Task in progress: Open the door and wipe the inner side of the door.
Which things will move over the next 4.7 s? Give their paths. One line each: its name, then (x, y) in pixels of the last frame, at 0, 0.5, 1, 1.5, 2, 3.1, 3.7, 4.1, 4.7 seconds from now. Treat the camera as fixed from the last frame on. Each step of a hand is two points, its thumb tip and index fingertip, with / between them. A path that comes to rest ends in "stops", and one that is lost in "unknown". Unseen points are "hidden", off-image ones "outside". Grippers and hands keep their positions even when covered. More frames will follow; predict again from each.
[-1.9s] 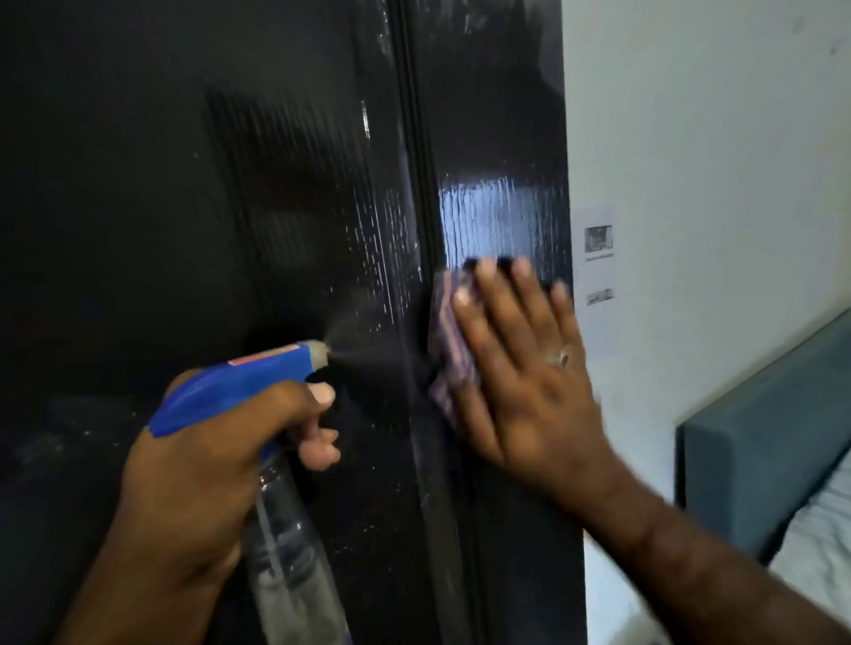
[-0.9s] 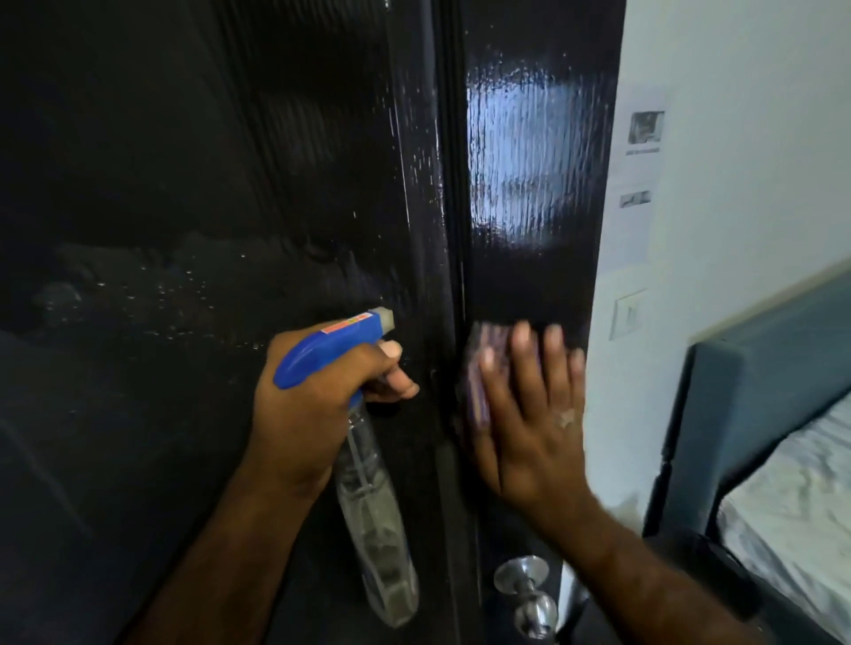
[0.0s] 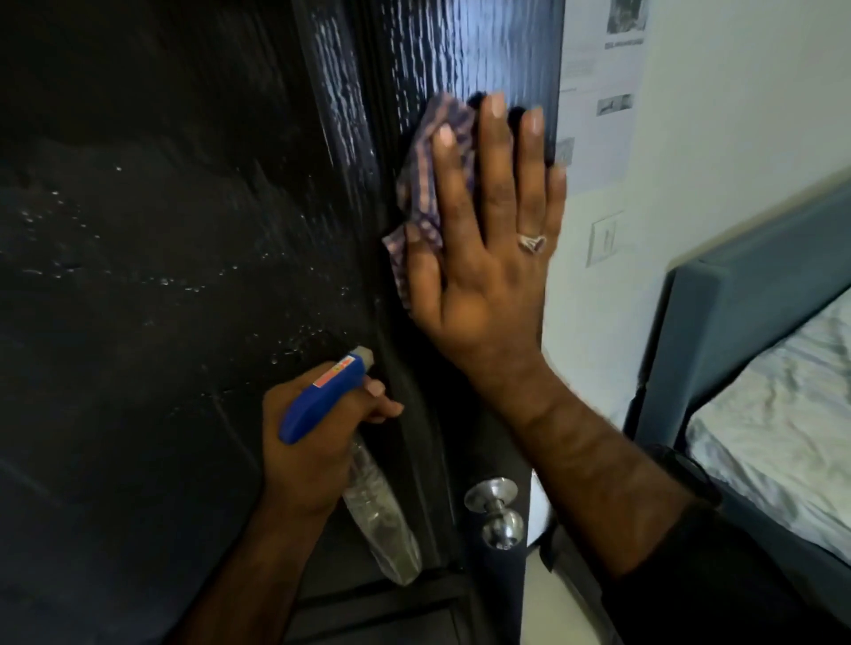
clear spray bottle with blue trigger head: (362, 472) (383, 487) (364, 481) (296, 485) (237, 412) (103, 535) outside outside outside
purple checked cloth: (425, 193) (445, 264) (392, 198) (392, 302) (382, 321) (262, 440) (197, 444) (40, 317) (61, 471)
glossy dark wooden door: (266, 279) (289, 297) (251, 291) (220, 291) (82, 303) stops
left hand: (379, 380)/(386, 377) (402, 407)/(405, 399) (383, 404)/(389, 402) (320, 398)/(330, 404) (304, 356)/(303, 345) (136, 421)/(143, 433) (3, 454)/(9, 474) outside outside
right hand: (436, 223)/(470, 139) (450, 299)/(458, 227) (388, 245)/(395, 157) (391, 319)/(390, 237) (381, 357)/(376, 284) (296, 434)/(225, 396) (242, 432)/(147, 401) (122, 389)/(19, 327) (131, 461)/(12, 445)

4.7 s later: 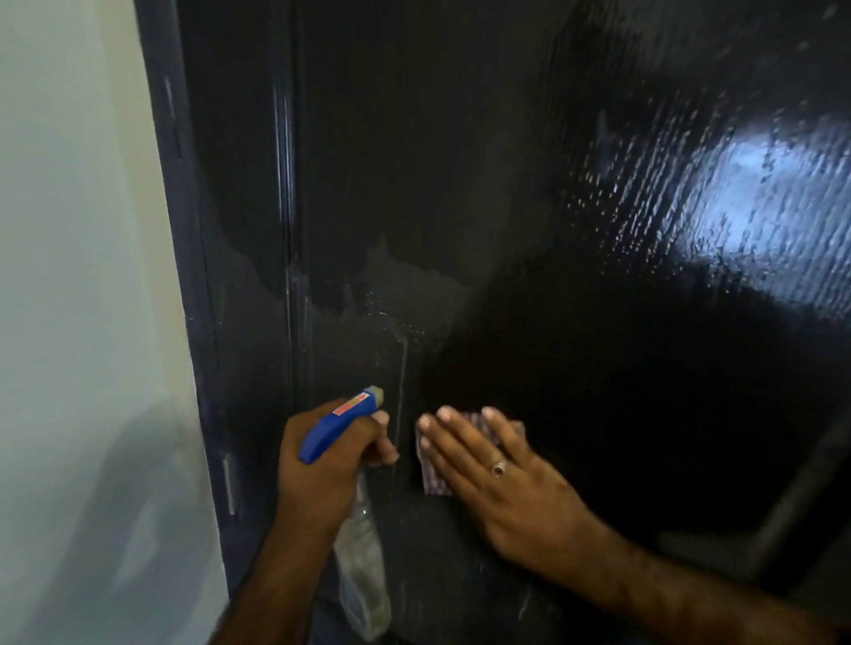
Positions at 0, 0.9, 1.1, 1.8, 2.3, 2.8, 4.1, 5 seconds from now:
clear spray bottle with blue trigger head: (356, 512) (329, 486) (318, 501) (262, 507) (227, 519) (256, 523) (157, 553) (173, 538)
purple checked cloth: (445, 452) (417, 173) (381, 432) (318, 391) (297, 401) (286, 370) (212, 416) (193, 319)
left hand: (374, 417)/(383, 434) (333, 389)/(339, 408) (321, 407)/(325, 418) (260, 397)/(267, 408) (230, 405)/(238, 412) (256, 429)/(263, 438) (155, 437)/(169, 458) (168, 426)/(177, 444)
right hand: (480, 470)/(438, 418) (429, 220)/(433, 129) (412, 460)/(371, 410) (343, 381)/(303, 336) (313, 424)/(292, 383) (310, 401)/(293, 344) (233, 423)/(203, 383) (209, 325)/(176, 274)

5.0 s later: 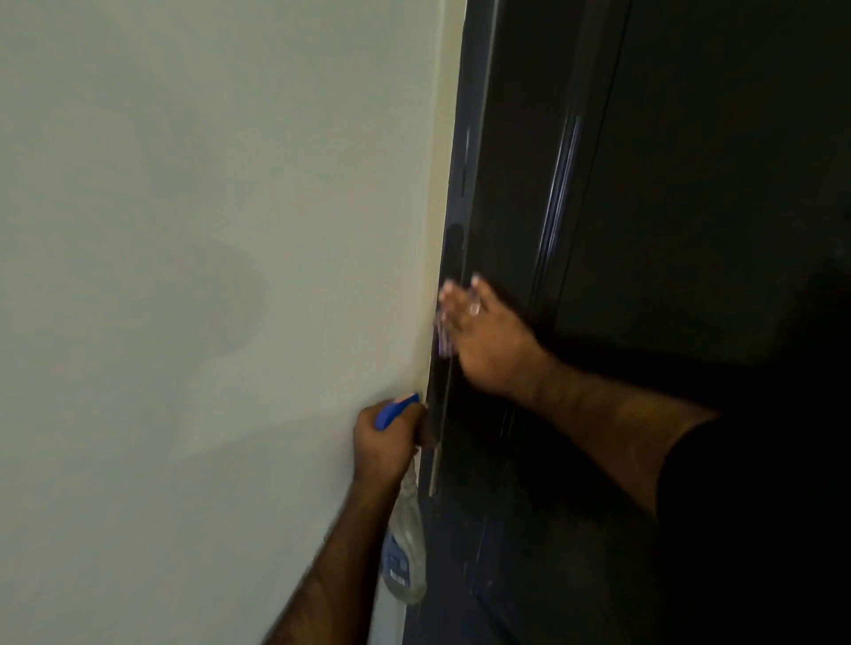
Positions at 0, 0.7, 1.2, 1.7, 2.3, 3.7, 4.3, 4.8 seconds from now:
clear spray bottle with blue trigger head: (406, 503) (413, 523) (491, 595) outside outside outside outside outside
purple checked cloth: (445, 326) (464, 357) (573, 517) outside outside outside outside outside
left hand: (416, 410)/(418, 426) (431, 432)/(435, 448) (518, 506)/(525, 526) outside outside outside outside outside
right hand: (456, 333)/(440, 287) (474, 378)/(462, 332) (612, 563)/(587, 494) outside outside outside outside outside

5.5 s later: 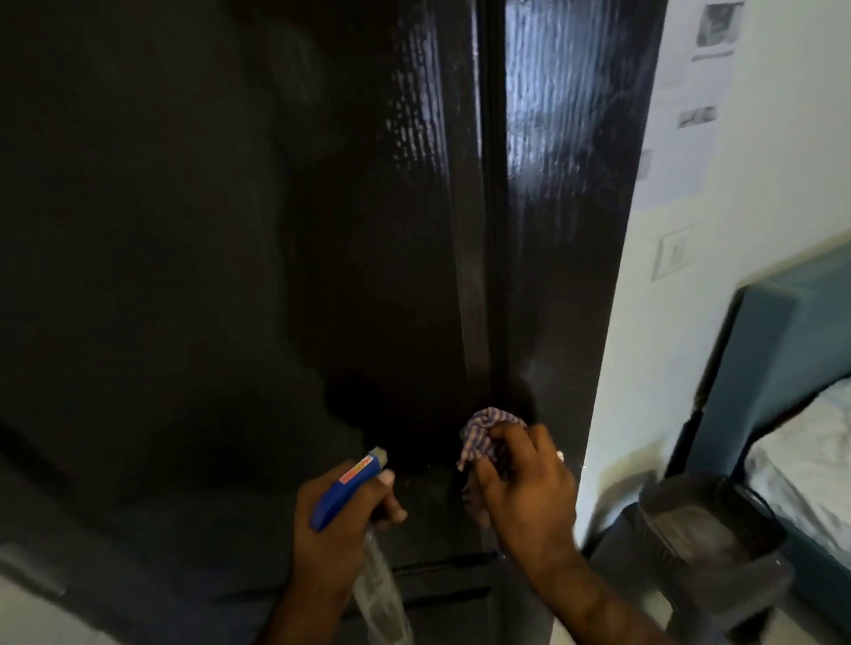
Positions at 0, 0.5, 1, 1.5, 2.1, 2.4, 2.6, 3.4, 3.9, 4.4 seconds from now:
clear spray bottle with blue trigger head: (371, 552) (387, 588) outside outside (308, 625) (313, 639) (313, 636) (333, 542) (314, 588) (212, 625)
purple checked cloth: (484, 446) (456, 474) (416, 546) (379, 493) (371, 500) (371, 500) (367, 505) (385, 458) (352, 474) (297, 471)
glossy dark wooden door: (306, 293) (311, 325) (300, 329) stops
left hand: (385, 476)/(392, 495) (377, 496)/(388, 521) (275, 605)/(284, 620) (256, 569)/(262, 584) (313, 555)/(314, 558) (308, 573)/(312, 581) (312, 564)/(316, 579) (332, 487)/(336, 512) (317, 539)/(316, 548) (211, 550)/(218, 574)
right hand: (483, 463)/(494, 435) (463, 496)/(464, 460) (425, 554)/(422, 523) (385, 487)/(391, 470) (377, 501)/(380, 486) (376, 501)/(381, 483) (373, 508)/(377, 491) (397, 460)/(400, 443) (367, 472)/(359, 454) (310, 480)/(295, 463)

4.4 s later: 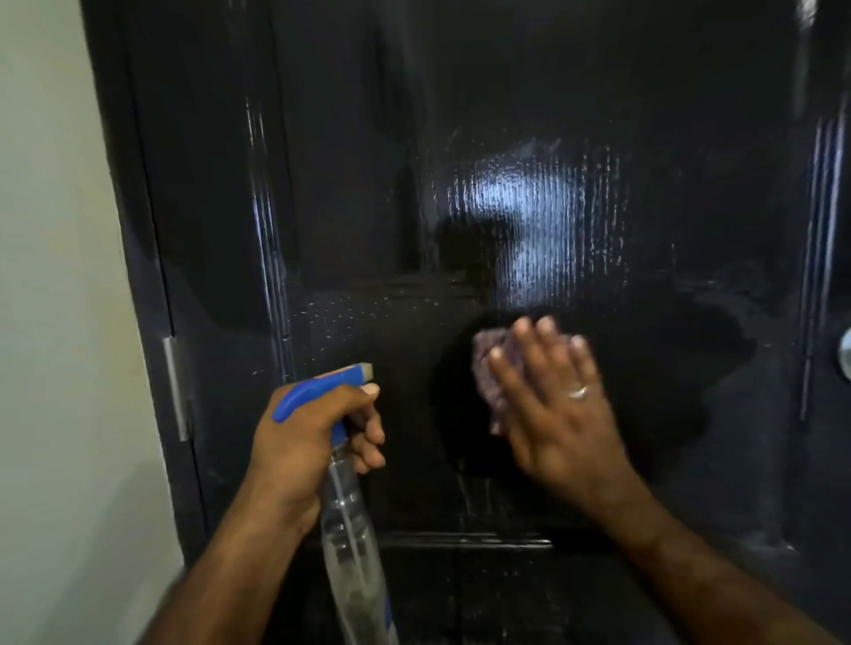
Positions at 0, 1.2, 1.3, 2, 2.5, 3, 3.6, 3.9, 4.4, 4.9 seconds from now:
clear spray bottle with blue trigger head: (343, 503) (294, 490) (292, 492) (191, 543) (208, 526) (196, 521) (155, 602) (158, 609) outside outside
purple checked cloth: (499, 366) (380, 301) (340, 360) (302, 413) (268, 382) (236, 328) (190, 393) (189, 335) (224, 441) (229, 503)
left hand: (378, 386)/(383, 408) (305, 363)/(308, 388) (297, 366)/(301, 389) (197, 414)/(208, 423) (200, 406)/(211, 414) (193, 401)/(203, 410) (150, 484)/(169, 486) (151, 483)/(169, 483) (174, 523)/(190, 534) (176, 566)/(188, 582)
right hand: (508, 396)/(504, 341) (384, 343)/(388, 279) (366, 411)/(350, 353) (324, 441)/(294, 393) (307, 428)/(275, 375) (272, 363)/(241, 307) (226, 428)/(187, 376) (220, 361)/(192, 297) (264, 461)/(226, 412) (281, 489)/(242, 446)

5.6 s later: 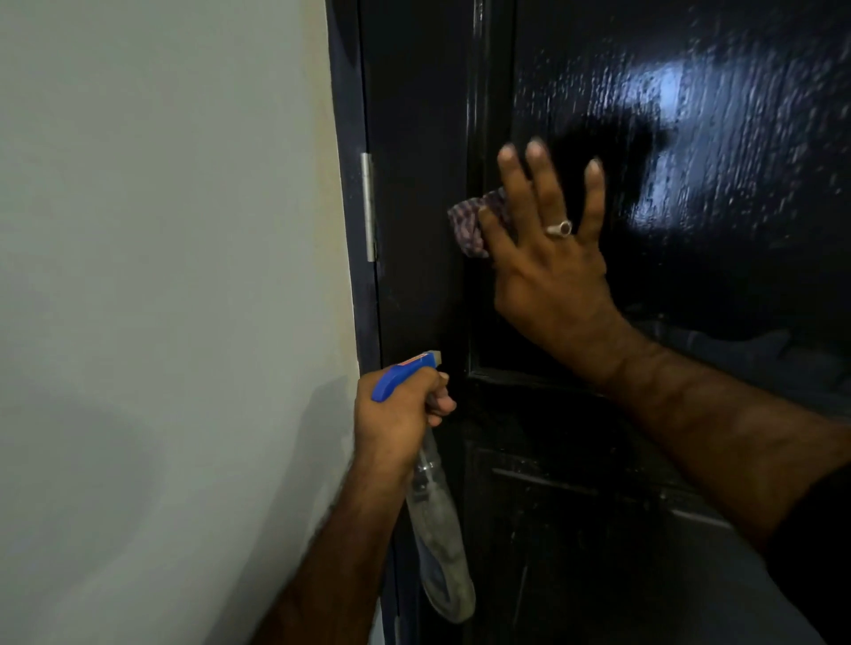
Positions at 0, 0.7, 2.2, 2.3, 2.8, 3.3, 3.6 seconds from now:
clear spray bottle with blue trigger head: (429, 485) (422, 458) (424, 466) (423, 467) (535, 517) outside outside
purple checked cloth: (476, 223) (473, 328) (458, 399) (473, 403) (753, 471) (833, 586) outside
left hand: (430, 376)/(445, 383) (430, 360)/(441, 365) (440, 368)/(450, 374) (443, 369)/(453, 376) (566, 424)/(570, 443) (800, 592)/(807, 619) outside
right hand: (507, 250)/(498, 199) (495, 363)/(491, 334) (465, 412)/(461, 379) (496, 430)/(484, 395) (772, 470)/(771, 439) outside/(832, 546) outside/(837, 589)

